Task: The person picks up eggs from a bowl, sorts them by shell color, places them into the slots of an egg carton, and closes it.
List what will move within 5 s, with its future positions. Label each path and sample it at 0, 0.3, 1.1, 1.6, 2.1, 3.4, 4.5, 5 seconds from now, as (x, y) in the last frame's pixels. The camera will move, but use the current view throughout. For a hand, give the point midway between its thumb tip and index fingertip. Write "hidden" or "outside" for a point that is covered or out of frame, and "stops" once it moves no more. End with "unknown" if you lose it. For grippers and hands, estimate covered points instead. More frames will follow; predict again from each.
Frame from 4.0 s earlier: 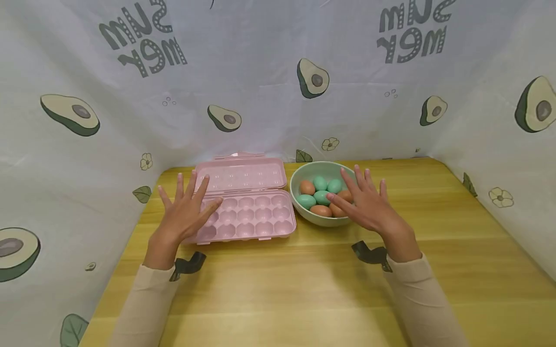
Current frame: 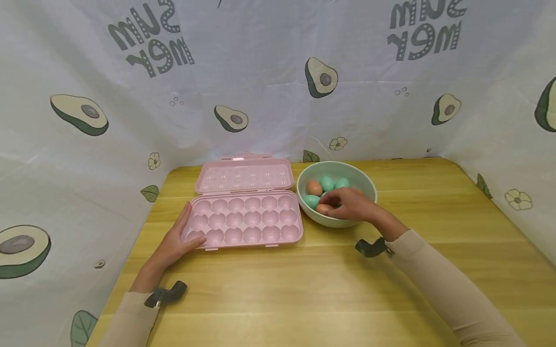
brown egg: (324, 209) (324, 208) (321, 200) (312, 194) (304, 192) (290, 203) (288, 213) (287, 215)
right hand: (333, 210) (334, 207) (330, 198) (322, 191) (314, 189) (298, 203) (296, 211) (298, 211)

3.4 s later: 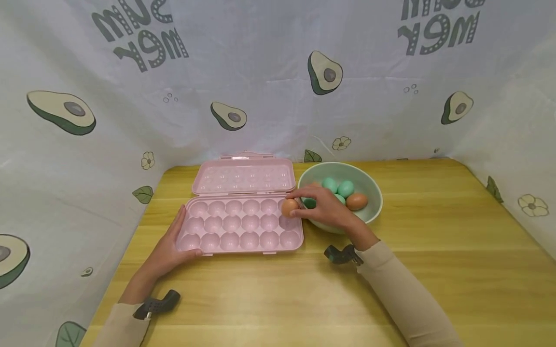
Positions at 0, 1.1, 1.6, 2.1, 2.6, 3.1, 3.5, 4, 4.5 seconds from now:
brown egg: (290, 208) (288, 218) stops
right hand: (299, 208) (297, 216) (299, 216) (300, 209) (318, 195) (338, 190) (346, 190) (353, 193) (353, 203)

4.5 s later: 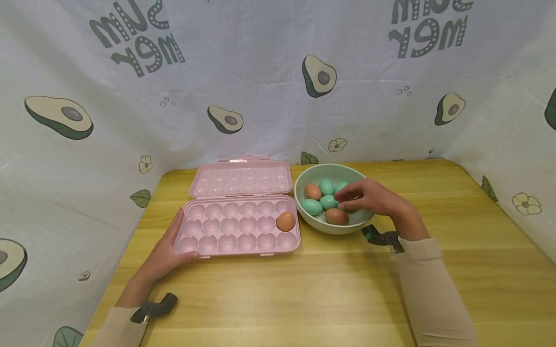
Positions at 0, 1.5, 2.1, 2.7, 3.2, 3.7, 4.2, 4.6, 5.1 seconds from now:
brown egg: (336, 217) (336, 217) (336, 217) (334, 218) (333, 218) (334, 217) (332, 213) (331, 209) (329, 204)
right hand: (349, 203) (341, 212) (338, 217) (337, 220) (337, 220) (338, 218) (336, 213) (336, 208) (334, 201)

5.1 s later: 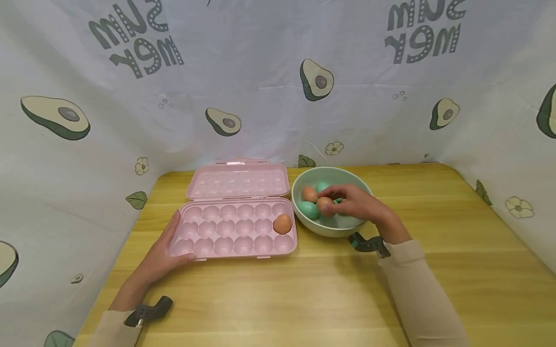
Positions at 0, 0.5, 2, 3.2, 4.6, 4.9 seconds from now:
brown egg: (326, 206) (321, 200) (283, 196) (268, 213) (263, 224) (264, 224)
right hand: (331, 203) (328, 198) (291, 193) (275, 213) (273, 220) (274, 219)

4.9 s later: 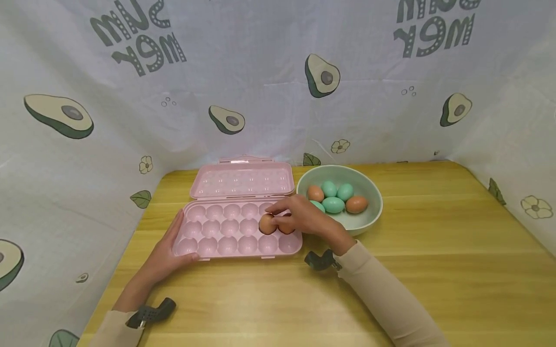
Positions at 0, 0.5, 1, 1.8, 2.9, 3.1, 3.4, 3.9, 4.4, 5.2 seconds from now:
brown egg: (315, 193) (315, 193) (315, 193) (315, 193) (315, 193) (315, 193) (315, 194) (312, 196) (310, 199) (311, 204)
right hand: (278, 219) (281, 215) (294, 201) (307, 190) (321, 180) (322, 182) (323, 185) (321, 189) (318, 194) (318, 203)

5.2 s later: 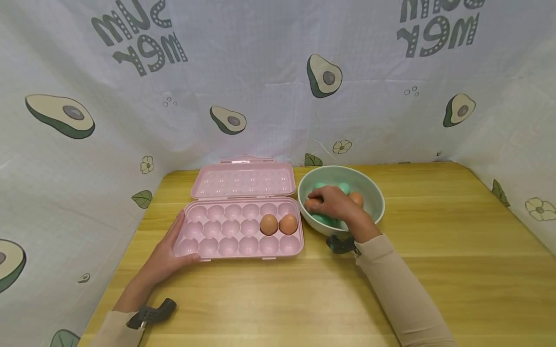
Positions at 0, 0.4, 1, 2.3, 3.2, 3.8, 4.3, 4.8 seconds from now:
brown egg: (313, 205) (313, 205) (313, 198) (309, 188) (297, 188) (284, 194) (271, 196) (267, 198)
right hand: (320, 204) (320, 202) (319, 197) (315, 186) (306, 186) (292, 192) (277, 194) (274, 196)

